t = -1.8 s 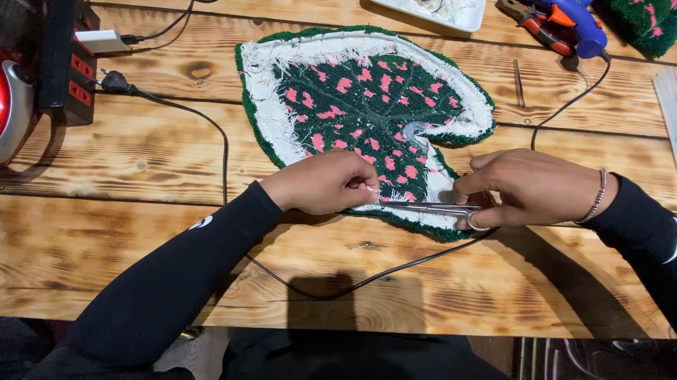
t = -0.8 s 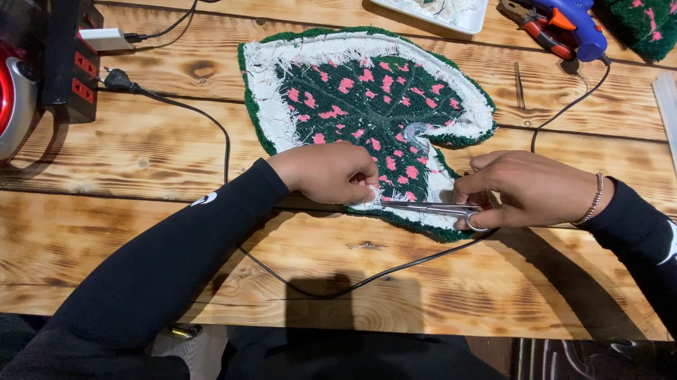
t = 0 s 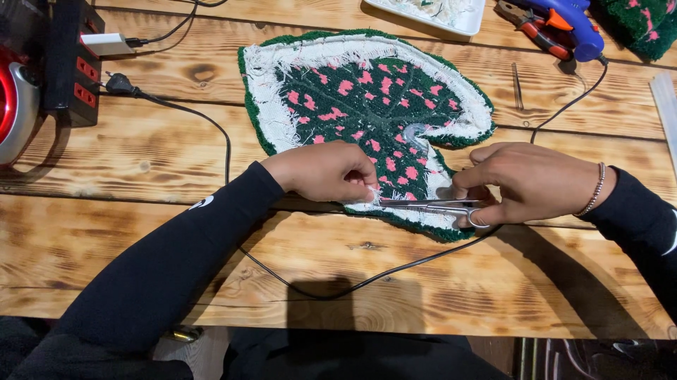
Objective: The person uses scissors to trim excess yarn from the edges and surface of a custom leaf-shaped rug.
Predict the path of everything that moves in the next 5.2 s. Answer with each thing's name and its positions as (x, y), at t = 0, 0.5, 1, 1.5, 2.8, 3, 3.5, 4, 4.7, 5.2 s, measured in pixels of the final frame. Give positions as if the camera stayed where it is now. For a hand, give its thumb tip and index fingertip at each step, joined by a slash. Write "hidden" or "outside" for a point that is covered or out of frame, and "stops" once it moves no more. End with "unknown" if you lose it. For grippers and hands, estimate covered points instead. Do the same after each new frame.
left hand: (371, 200)/(365, 195) (370, 199)/(365, 194) (369, 201)/(364, 195) (370, 199)/(366, 195) (370, 196)/(367, 194) (371, 197)/(368, 194) (371, 195)/(368, 194) (372, 194)/(368, 194) (368, 164)/(365, 168) (360, 181)/(376, 167)
right hand: (467, 230)/(460, 205) (466, 227)/(454, 206) (464, 224)/(454, 209) (452, 238)/(454, 211) (455, 230)/(449, 212) (453, 238)/(454, 212) (450, 234)/(452, 214) (448, 235)/(449, 213) (455, 237)/(459, 204) (463, 246)/(478, 214)

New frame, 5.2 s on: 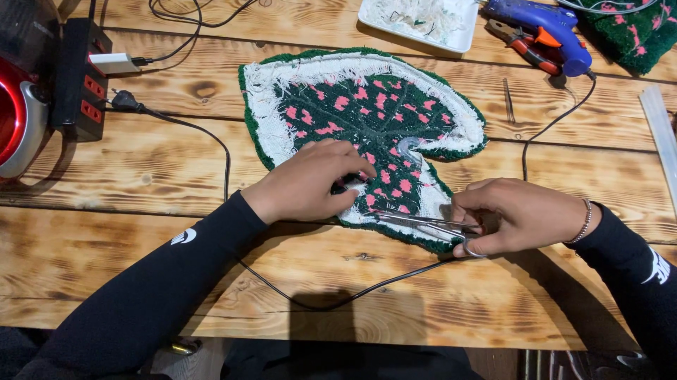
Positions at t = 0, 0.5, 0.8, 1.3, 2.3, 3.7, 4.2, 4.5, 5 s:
metal scissors: (425, 222) (423, 230) (418, 229) (416, 228) (418, 227) (435, 207) (436, 164) (441, 142) (445, 199)
green and pink leaf-shaped rug with white backing: (363, 138) (363, 138) (363, 138) (363, 138) (363, 138) (363, 138) (364, 140) (366, 134) (368, 125)
left hand: (355, 195)/(371, 181) (365, 215)/(357, 212) (363, 216)/(356, 214) (363, 215)/(355, 213) (363, 200)/(354, 197) (364, 145)/(356, 142) (340, 235)/(358, 171) (356, 227)/(362, 165) (379, 207)/(378, 200)
right hand: (456, 258)/(470, 227) (454, 264)/(459, 234) (447, 262)/(452, 232) (442, 256)/(449, 228) (446, 251)/(450, 235) (463, 241)/(471, 222) (448, 199)/(470, 184) (453, 175)/(464, 163) (467, 227)/(471, 204)

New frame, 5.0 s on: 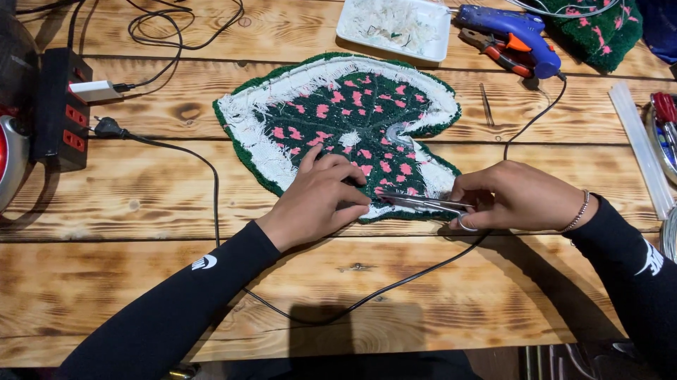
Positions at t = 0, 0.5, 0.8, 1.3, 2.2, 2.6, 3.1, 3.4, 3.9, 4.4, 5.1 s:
metal scissors: (428, 203) (426, 212) (425, 210) (424, 206) (420, 205) (417, 207) stops
right hand: (452, 228)/(453, 206) (456, 231)/(449, 209) (455, 230)/(449, 210) (452, 226)/(442, 203) (448, 225)/(442, 203) (447, 225)/(436, 202) (452, 222)/(439, 201) (456, 221)/(440, 203) (449, 231)/(447, 206) (448, 229)/(439, 207) (451, 231)/(446, 204)

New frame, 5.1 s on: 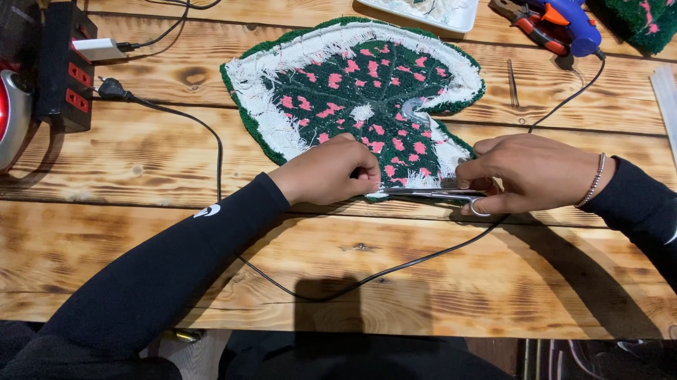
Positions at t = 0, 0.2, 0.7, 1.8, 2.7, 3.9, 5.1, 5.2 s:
left hand: (375, 189)/(368, 188) (377, 187)/(369, 185) (377, 187)/(369, 185) (375, 186)/(366, 185) (372, 188)/(364, 184) (368, 189)/(356, 184) stops
right hand: (468, 217)/(465, 188) (468, 217)/(465, 190) (466, 218)/(467, 191) (464, 216)/(461, 190) (458, 222)/(467, 197) (458, 221)/(472, 200) (451, 223)/(462, 203) (453, 226)/(465, 202)

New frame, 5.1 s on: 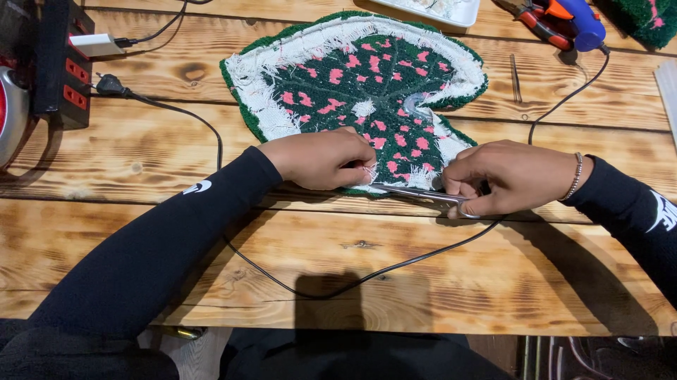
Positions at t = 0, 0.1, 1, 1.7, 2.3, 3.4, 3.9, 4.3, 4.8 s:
left hand: (369, 181)/(355, 177) (369, 181)/(356, 178) (369, 182)/(358, 177) (365, 187)/(354, 179) (366, 184)/(352, 177) (366, 181)/(346, 174) (356, 188)/(353, 181) (362, 182)/(347, 177) (360, 181)/(349, 177)

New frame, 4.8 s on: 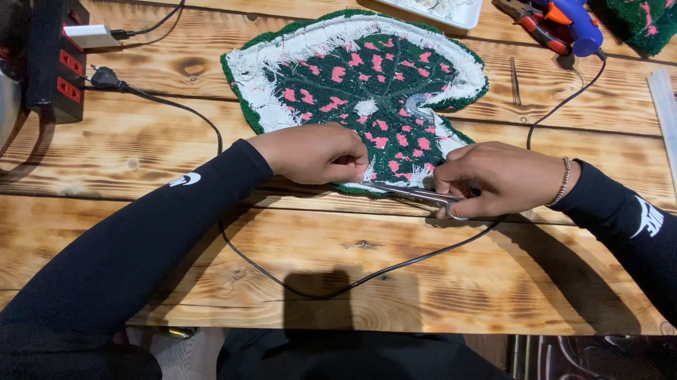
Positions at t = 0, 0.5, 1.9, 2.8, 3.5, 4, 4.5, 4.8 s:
metal scissors: (416, 193) (413, 192) (407, 196) stops
left hand: (362, 179)/(350, 175) (361, 176)/(350, 174) (355, 182)/(352, 173) (353, 180)/(350, 170) (341, 183)/(343, 175) (347, 175)/(344, 171) (341, 182)/(357, 173) (349, 183)/(352, 176)
right hand: (449, 214)/(450, 197) (441, 217)/(453, 193) (434, 221)/(442, 203) stops

